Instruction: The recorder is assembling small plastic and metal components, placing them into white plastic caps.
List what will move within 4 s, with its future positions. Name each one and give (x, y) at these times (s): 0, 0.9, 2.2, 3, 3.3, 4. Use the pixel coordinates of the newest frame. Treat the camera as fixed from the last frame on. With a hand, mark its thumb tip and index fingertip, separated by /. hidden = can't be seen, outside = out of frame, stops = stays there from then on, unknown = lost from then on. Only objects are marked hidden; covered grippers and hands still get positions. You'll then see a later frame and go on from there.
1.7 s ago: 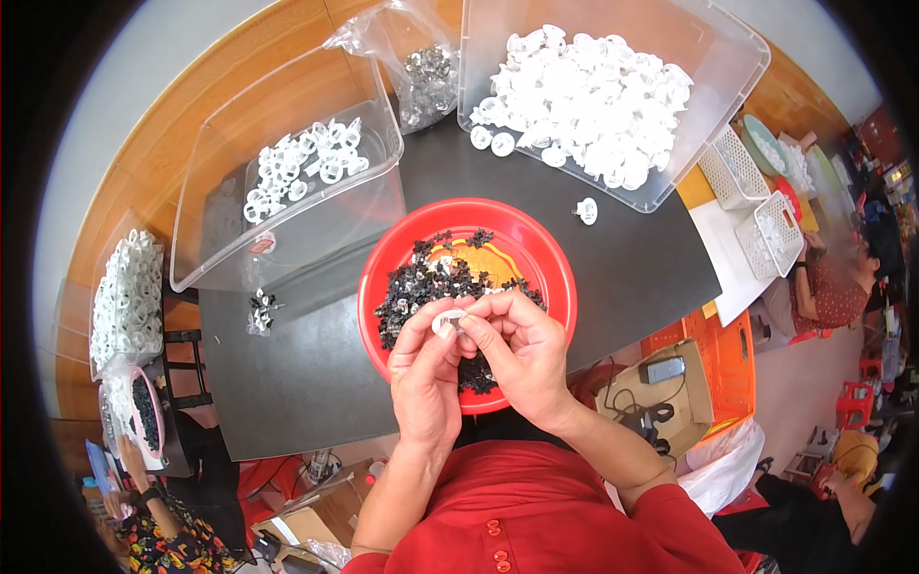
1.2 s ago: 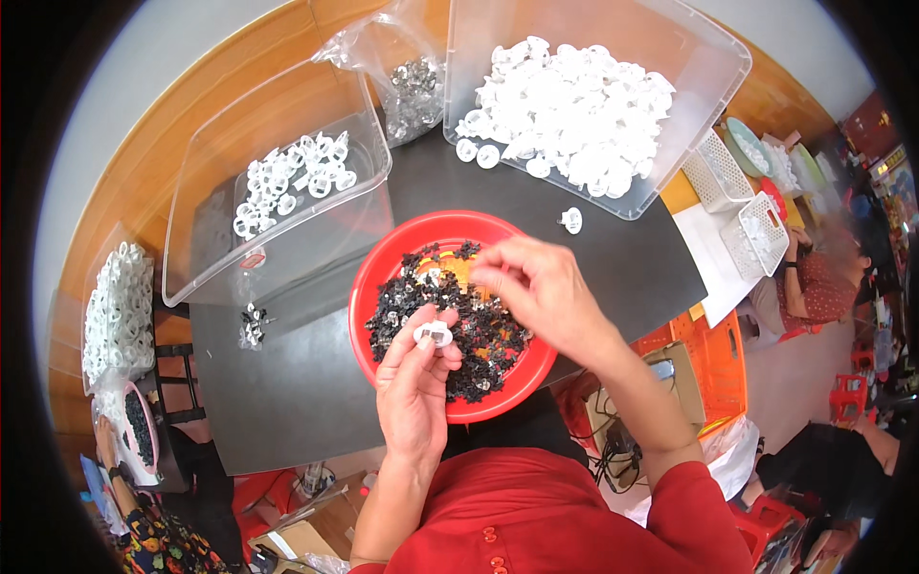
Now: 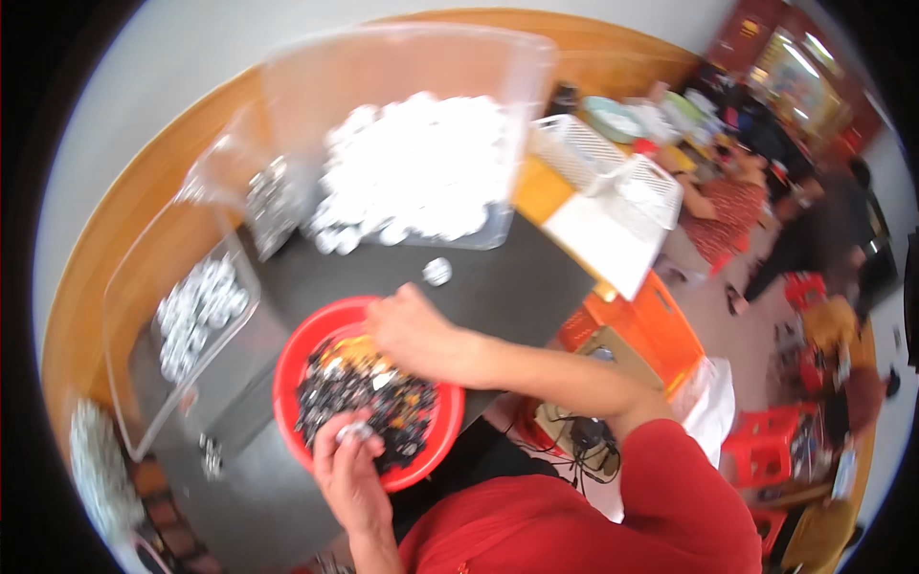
white plastic cap: (355, 433) (331, 443) (384, 441) (392, 450) (389, 452) (377, 425)
left hand: (350, 433)/(347, 413) (332, 431)/(332, 421) (367, 450)/(372, 411) (381, 461)/(381, 420) (386, 467)/(375, 427) (356, 433)/(345, 391)
right hand: (386, 341)/(386, 340) (357, 423)/(362, 415) (411, 444)/(415, 434) (409, 461)/(413, 448) (410, 465)/(413, 451) (432, 433)/(426, 419)

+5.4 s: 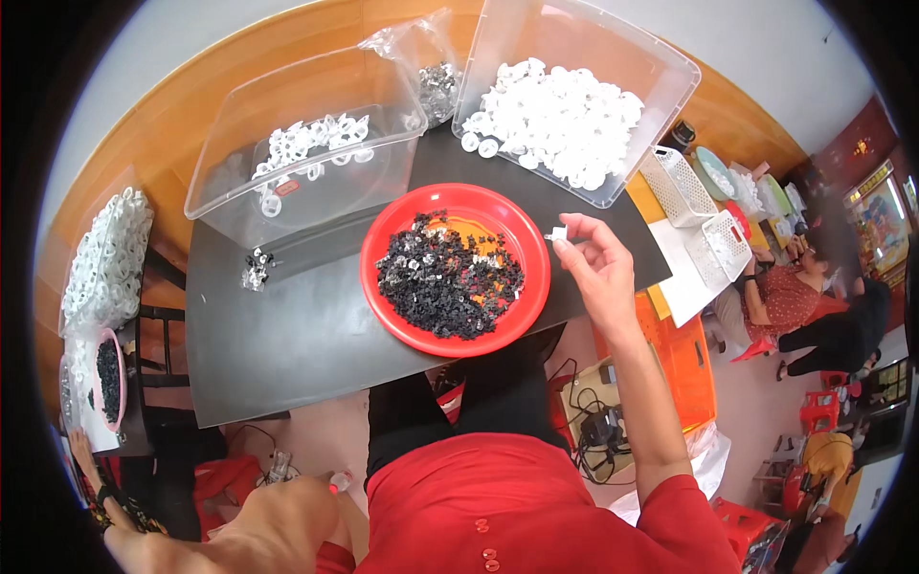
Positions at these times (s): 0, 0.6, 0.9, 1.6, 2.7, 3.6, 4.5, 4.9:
white plastic cap: (557, 234) (462, 345) (458, 356) (430, 322) (436, 291) hidden (455, 281) (457, 279)
right hand: (550, 243)/(556, 217) (473, 362)/(474, 307) (470, 374)/(459, 328) (522, 255)/(525, 245) (487, 245)/(487, 241) (481, 264)/(479, 259) (478, 294)/(474, 283) (472, 270)/(466, 262)

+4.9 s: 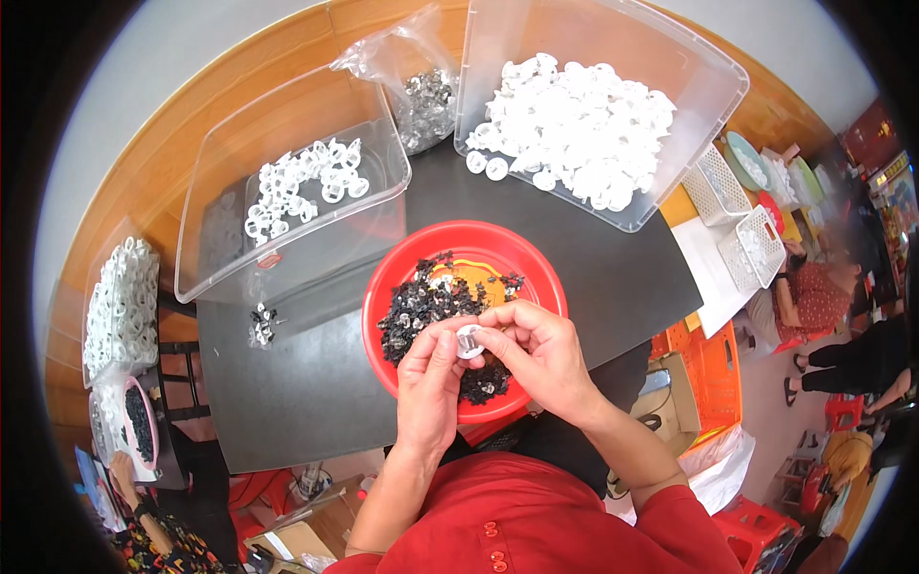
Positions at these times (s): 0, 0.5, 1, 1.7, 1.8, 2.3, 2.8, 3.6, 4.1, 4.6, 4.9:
white plastic cap: (468, 342) (460, 340) (458, 345) (443, 346) (443, 347) (440, 343) (460, 337) (466, 343) (473, 352) (256, 139) hidden
small black plastic piece: hidden hidden hidden (469, 328) (468, 330) (468, 333) (468, 336) (468, 349) hidden hidden hidden
left hand: (447, 334)/(470, 319) (456, 347)/(457, 320) (449, 350)/(457, 316) (463, 338)/(464, 331) (461, 340)/(463, 335) (455, 336)/(462, 340) (446, 331)/(463, 313) (451, 345)/(463, 329) (465, 354)/(472, 336) (271, 187)/(349, 165) (403, 321)/(421, 308)
right hand: (483, 334)/(478, 322) (479, 337)/(476, 329) (507, 302)/(504, 295) (485, 326)/(488, 318) (483, 332)/(485, 323) (488, 331)/(490, 325) (486, 342)/(492, 333) (484, 360)/(483, 346) (487, 365)/(487, 354) (524, 186)/(528, 174) (498, 171)/(501, 167)

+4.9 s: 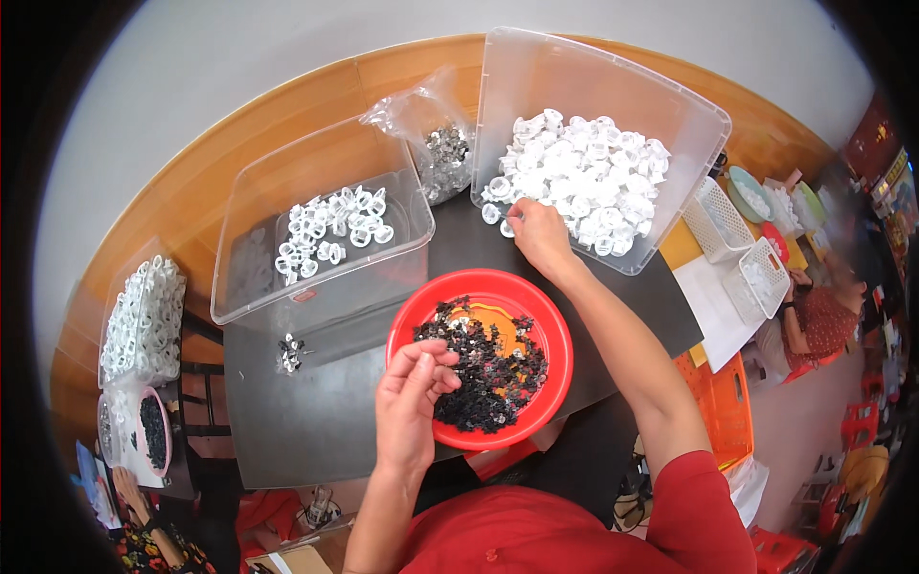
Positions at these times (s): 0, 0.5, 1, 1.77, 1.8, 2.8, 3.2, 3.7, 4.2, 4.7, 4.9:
white plastic cap: (508, 227) (494, 320) (480, 356) (445, 368) (446, 370) hidden hidden (459, 382) (485, 367) stops
left hand: (424, 355)/(440, 344) (465, 354)/(466, 323) (472, 367)/(467, 338) (444, 381)/(437, 347) (444, 382)/(437, 348) (482, 376)/(478, 357) (482, 376)/(480, 370) (476, 376)/(471, 374) (490, 385)/(465, 343) (487, 385)/(472, 351) (482, 379)/(478, 349)
right hand: (511, 221)/(513, 217) (504, 304)/(492, 298) (489, 374)/(471, 341) (518, 309)/(514, 307) (523, 306)/(520, 304) (511, 347)/(517, 346) (499, 360)/(502, 364) (493, 367)/(499, 360) (504, 373)/(506, 366) (504, 372)/(501, 356) (498, 369)/(493, 360)

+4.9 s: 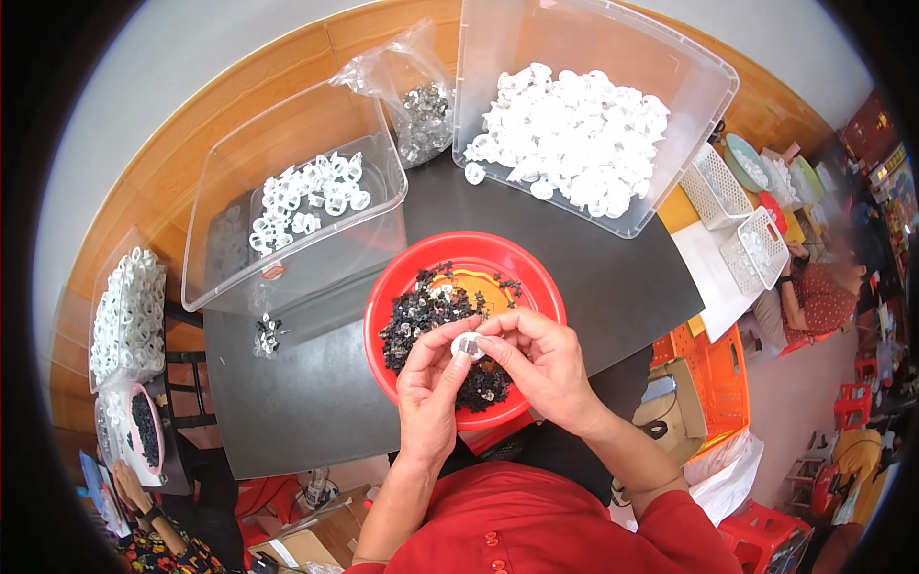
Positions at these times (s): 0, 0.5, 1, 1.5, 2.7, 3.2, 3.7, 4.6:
white plastic cap: (467, 346) (466, 347) (469, 348) (463, 350) (449, 353) (454, 355) (459, 357) (462, 344)
left hand: (467, 353)/(462, 321) (462, 352)/(460, 324) (467, 353)/(463, 332) (464, 353)/(455, 327) (454, 352)/(455, 336) (449, 344)/(456, 339) (443, 347)/(453, 337) (453, 353)/(454, 322)
right hand: (484, 343)/(478, 333) (487, 343)/(481, 334) (489, 339)/(481, 334) (483, 339)/(478, 335) (499, 276)/(499, 271) (476, 348)/(470, 336) (476, 348)/(476, 341) (479, 362)/(484, 350)

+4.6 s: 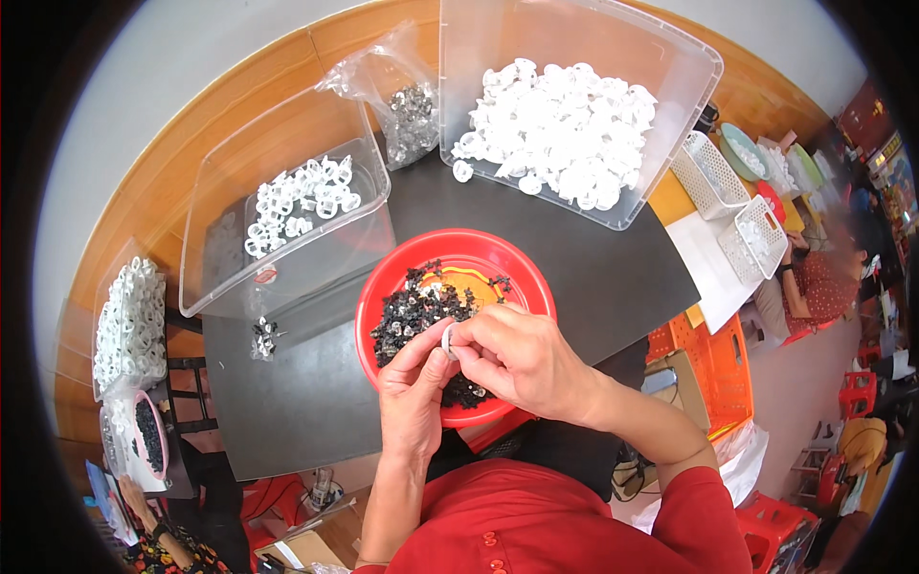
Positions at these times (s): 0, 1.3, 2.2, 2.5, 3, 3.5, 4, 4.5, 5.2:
white plastic cap: (462, 171) (462, 171) (429, 347) (421, 364) (418, 356) (434, 350) hidden hidden (468, 343)
left hand: (442, 351)/(443, 320) (421, 334)/(432, 313) (426, 354)/(416, 317) (416, 370)/(409, 334) (418, 364)/(411, 329) (435, 361)/(427, 325) (466, 348)/(464, 334) (451, 350)/(451, 345) (472, 361)/(459, 329)
right hand: (467, 359)/(472, 347) (463, 172)/(473, 173) (491, 289)/(485, 280) (510, 271)/(508, 264) (510, 302)/(510, 296) (509, 316)/(506, 310) (479, 335)/(476, 342) (476, 345)/(480, 334) (490, 355)/(488, 347)

